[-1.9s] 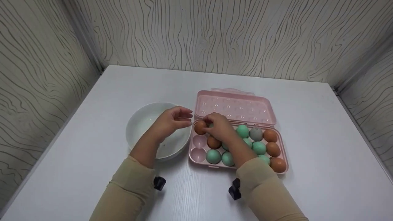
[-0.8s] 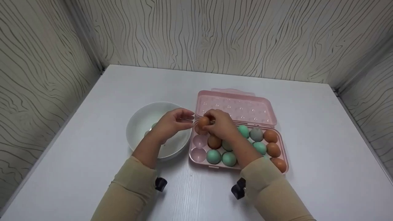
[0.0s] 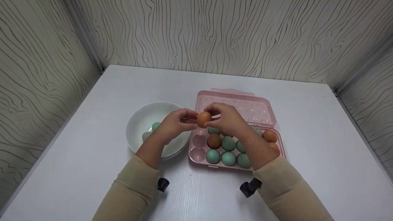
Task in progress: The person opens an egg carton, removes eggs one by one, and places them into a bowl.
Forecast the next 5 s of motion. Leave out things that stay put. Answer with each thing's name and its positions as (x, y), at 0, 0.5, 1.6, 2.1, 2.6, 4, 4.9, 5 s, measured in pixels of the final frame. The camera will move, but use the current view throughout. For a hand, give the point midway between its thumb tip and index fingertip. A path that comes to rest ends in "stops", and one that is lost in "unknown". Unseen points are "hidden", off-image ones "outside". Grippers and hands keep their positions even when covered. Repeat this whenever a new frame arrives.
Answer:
brown egg: (204, 120) (202, 119) (188, 119) (182, 127) (181, 132) (166, 145) stops
left hand: (204, 126) (206, 126) (195, 126) (189, 134) (189, 139) (184, 134) (191, 124) (193, 124)
right hand: (208, 124) (205, 125) (210, 118) (213, 119) (213, 120) (215, 123) (225, 126) (226, 127)

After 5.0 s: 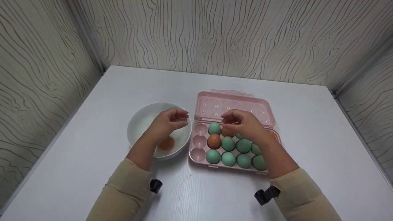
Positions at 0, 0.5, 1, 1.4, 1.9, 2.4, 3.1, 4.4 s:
green egg: (213, 157) (213, 157) (213, 157) (213, 157) (213, 156) (214, 152) (210, 128) (195, 121)
left hand: (193, 124) (200, 127) (201, 129) (201, 129) (202, 130) (202, 129) (210, 132) (202, 127)
right hand: (226, 127) (225, 144) (217, 155) (215, 158) (215, 161) (216, 155) (214, 132) (216, 123)

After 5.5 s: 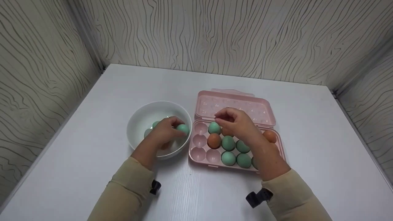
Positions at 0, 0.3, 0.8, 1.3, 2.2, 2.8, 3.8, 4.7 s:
green egg: (182, 130) (182, 131) (174, 140) stops
brown egg: (214, 141) (214, 141) (214, 141) (214, 141) (214, 141) (214, 141) (214, 139) (215, 124)
left hand: (191, 135) (191, 135) (189, 133) (189, 128) (199, 124) (201, 126) (201, 127) (206, 128)
right hand: (219, 124) (219, 124) (221, 124) (228, 125) (221, 137) (217, 143) (217, 143) (218, 129)

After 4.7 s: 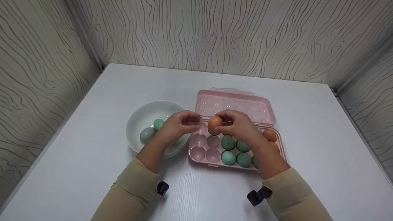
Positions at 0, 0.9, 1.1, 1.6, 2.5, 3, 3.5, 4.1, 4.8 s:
brown egg: (215, 123) (201, 120) (198, 119) (188, 116) (182, 120) (181, 121) (180, 122) (175, 134) (175, 134)
left hand: (206, 128) (210, 126) (207, 125) (196, 122) (190, 126) (189, 126) (189, 127) (186, 123) (195, 119)
right hand: (218, 128) (205, 124) (206, 123) (214, 120) (221, 121) (220, 123) (219, 123) (223, 123) (229, 120)

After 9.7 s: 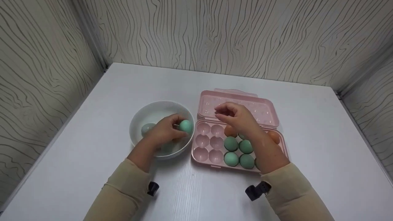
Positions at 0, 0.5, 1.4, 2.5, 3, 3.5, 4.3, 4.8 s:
green egg: (186, 126) (185, 131) (184, 133) (178, 142) stops
left hand: (193, 134) (192, 137) (193, 139) (188, 129) (198, 127) (204, 131) stops
right hand: (220, 119) (219, 119) (218, 121) (224, 121) (238, 129) (239, 151) (233, 165) (234, 163)

